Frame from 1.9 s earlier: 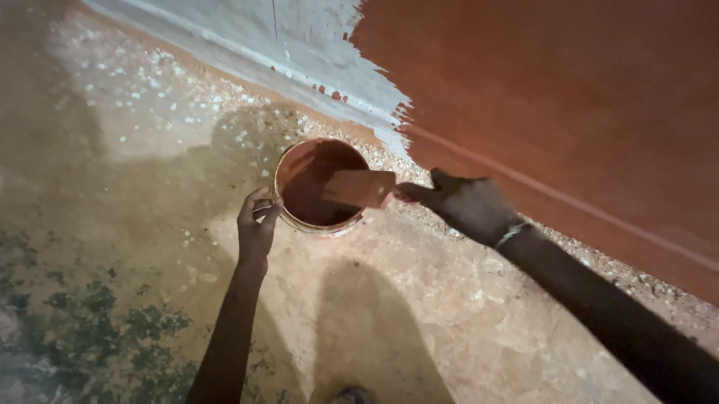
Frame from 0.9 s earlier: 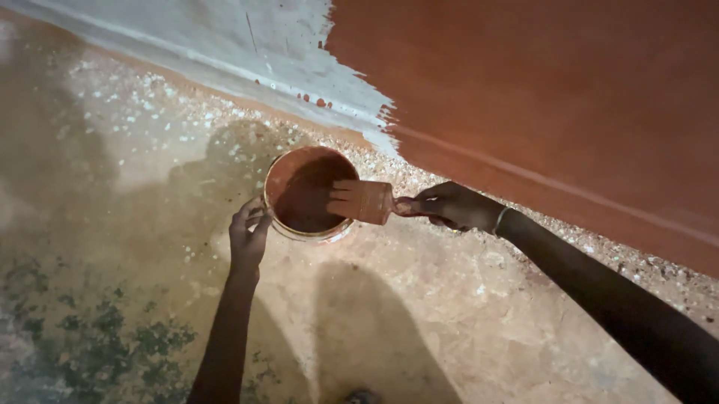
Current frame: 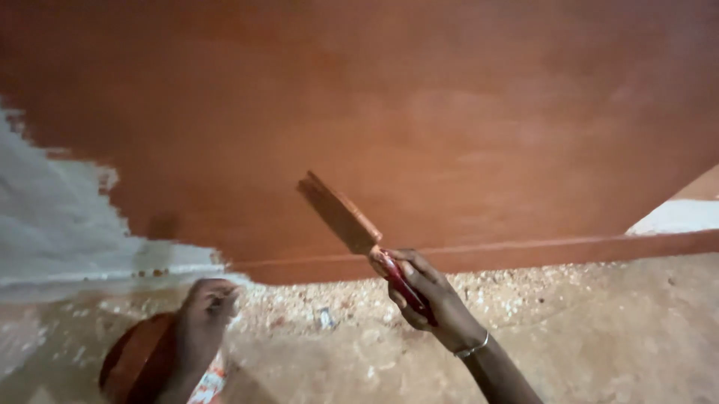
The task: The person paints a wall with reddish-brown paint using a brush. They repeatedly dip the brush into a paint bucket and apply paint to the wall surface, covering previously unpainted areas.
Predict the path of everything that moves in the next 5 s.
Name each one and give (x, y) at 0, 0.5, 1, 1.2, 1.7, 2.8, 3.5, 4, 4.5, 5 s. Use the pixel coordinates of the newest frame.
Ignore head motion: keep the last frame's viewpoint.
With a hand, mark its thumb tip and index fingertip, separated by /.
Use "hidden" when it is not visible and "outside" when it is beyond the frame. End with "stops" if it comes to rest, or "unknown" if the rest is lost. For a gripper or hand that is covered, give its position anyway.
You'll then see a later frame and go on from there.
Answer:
paintbrush with red handle: (371, 245) (490, 161) (630, 32) outside (627, 87) (565, 116) outside outside outside outside
left hand: (235, 295)/(229, 288) (370, 220)/(359, 234) (446, 127)/(431, 93) (534, 65)/outside outside outside outside outside outside outside
right hand: (410, 267)/(387, 255) (512, 201)/(475, 187) (646, 96)/(596, 71) outside/(692, 44) (630, 127)/(594, 120) (560, 160)/(555, 136) outside outside/(647, 16) (545, 20)/(530, 45) (550, 25)/(513, 34)

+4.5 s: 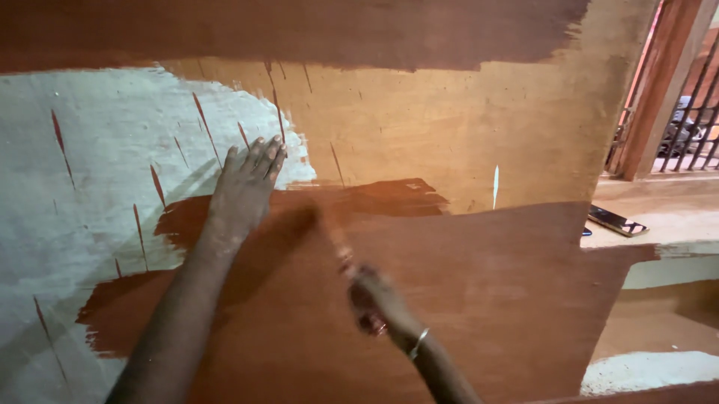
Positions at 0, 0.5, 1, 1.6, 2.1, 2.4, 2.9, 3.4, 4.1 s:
paintbrush with red handle: (345, 260) (333, 270) (407, 252) (406, 263) (480, 246) (406, 245) (375, 272) (421, 267) (405, 287)
left hand: (265, 180)/(280, 145) (267, 188)/(281, 143) (274, 200)/(275, 144) stops
right hand: (359, 273)/(358, 283) (349, 285)/(341, 283) (409, 266)/(406, 273) (412, 274)/(402, 279) (471, 251)/(467, 259) (418, 260)/(404, 263) (396, 279)/(382, 281) (433, 282)/(422, 283) (433, 298)/(417, 302)

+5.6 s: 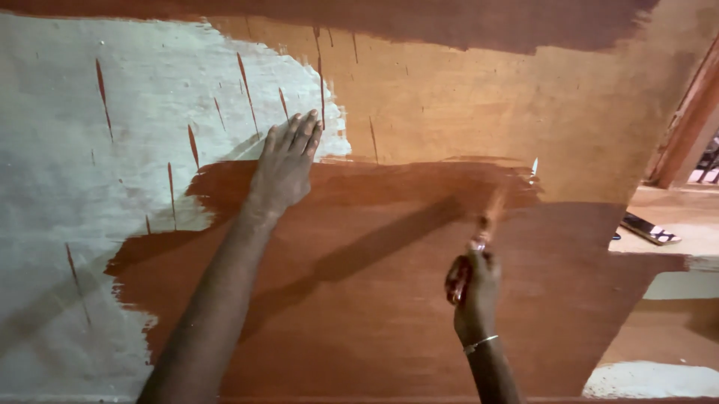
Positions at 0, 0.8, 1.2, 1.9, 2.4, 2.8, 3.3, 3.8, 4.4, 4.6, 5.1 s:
paintbrush with red handle: (481, 238) (400, 229) (519, 237) (477, 242) (460, 251) (352, 258) (360, 264) (407, 254) (522, 245) (436, 251) (454, 233)
left hand: (300, 162)/(317, 122) (311, 186)/(325, 143) (319, 182)/(328, 131) (323, 183)/(327, 129) (325, 177)/(331, 125) (335, 179)/(342, 125) (336, 185)/(341, 131) (335, 184)/(342, 131) (330, 187)/(330, 136) (361, 190)/(365, 141) (384, 200)/(394, 155)
right hand: (467, 238)/(466, 252) (402, 242)/(397, 240) (509, 242)/(505, 249) (472, 246)/(473, 265) (454, 251)/(453, 266) (370, 265)/(370, 271) (359, 281)/(364, 267) (395, 269)/(406, 262) (513, 249)/(503, 251) (455, 266)/(437, 271) (473, 246)/(460, 255)

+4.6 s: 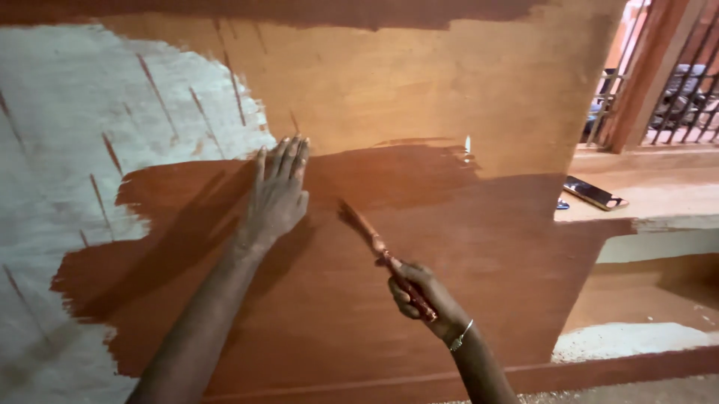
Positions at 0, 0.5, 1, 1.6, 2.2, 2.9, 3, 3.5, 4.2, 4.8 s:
paintbrush with red handle: (380, 248) (397, 228) (427, 215) (321, 377) outside outside outside outside outside outside
left hand: (304, 192)/(301, 142) (329, 201)/(332, 155) (333, 233)/(323, 191) outside outside outside outside outside outside outside
right hand: (398, 261)/(382, 267) (415, 240)/(404, 249) (434, 221)/(421, 226) (348, 397)/(339, 384) outside outside outside outside outside outside

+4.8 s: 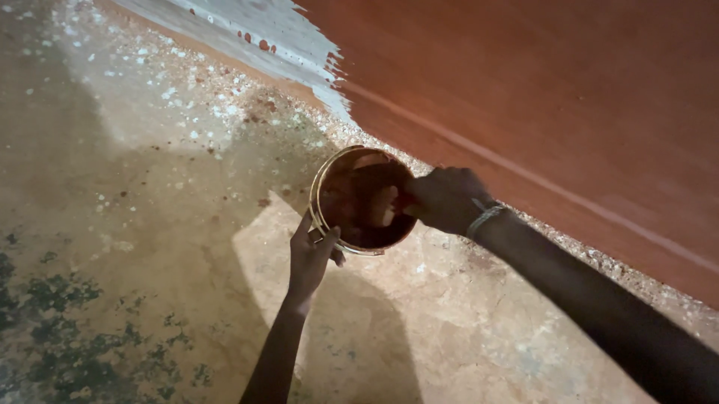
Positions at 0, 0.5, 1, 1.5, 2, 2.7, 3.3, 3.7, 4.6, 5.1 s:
paintbrush with red handle: (391, 203) (466, 225) (454, 229) (445, 219) (489, 229) (467, 227) (449, 221) (463, 226) (482, 227) outside
small paint bucket: (363, 201) (366, 198) (365, 202) (367, 200) (368, 200) (369, 198) (366, 204) (367, 206) (373, 200) outside
left hand: (337, 229)/(324, 200) (340, 228)/(329, 202) (337, 231)/(326, 204) (341, 228)/(330, 201) (341, 229)/(332, 204) (342, 228)/(332, 201) (339, 231)/(331, 206) (340, 232)/(332, 210) (334, 234)/(326, 214) (569, 140)/(583, 64)
right hand: (399, 205)/(417, 201) (502, 246)/(488, 218) (507, 253)/(495, 229) (482, 218)/(473, 224) (544, 244)/(526, 225) (504, 247)/(489, 219) (496, 240)/(490, 247) (511, 224)/(522, 245) (540, 239)/(500, 224) outside

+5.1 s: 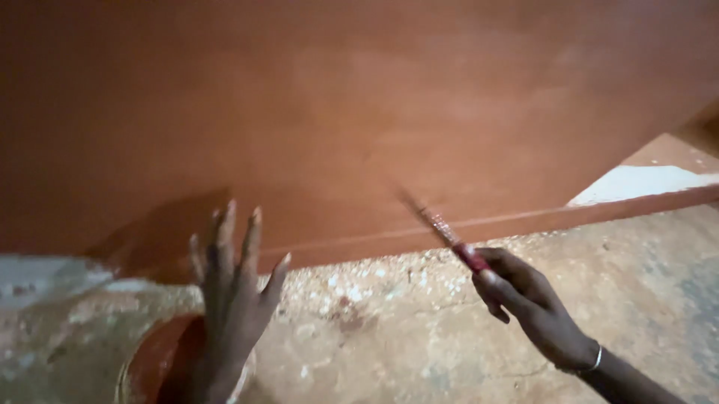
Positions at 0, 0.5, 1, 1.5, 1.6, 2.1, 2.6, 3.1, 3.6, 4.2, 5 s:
paintbrush with red handle: (448, 236) (580, 154) (683, 9) outside outside outside outside outside outside outside outside
left hand: (289, 264)/(255, 220) (488, 86)/outside (526, 23)/outside outside outside (465, 4)/outside (457, 10)/outside (455, 10)/outside (451, 21)/outside (426, 17)/outside (432, 53)/outside
right hand: (486, 277)/(470, 258) (601, 208)/(569, 195) outside/(680, 65) (652, 30)/(626, 46) (688, 15)/(655, 21) (663, 11)/(645, 22) outside/(708, 1) outside outside outside outside

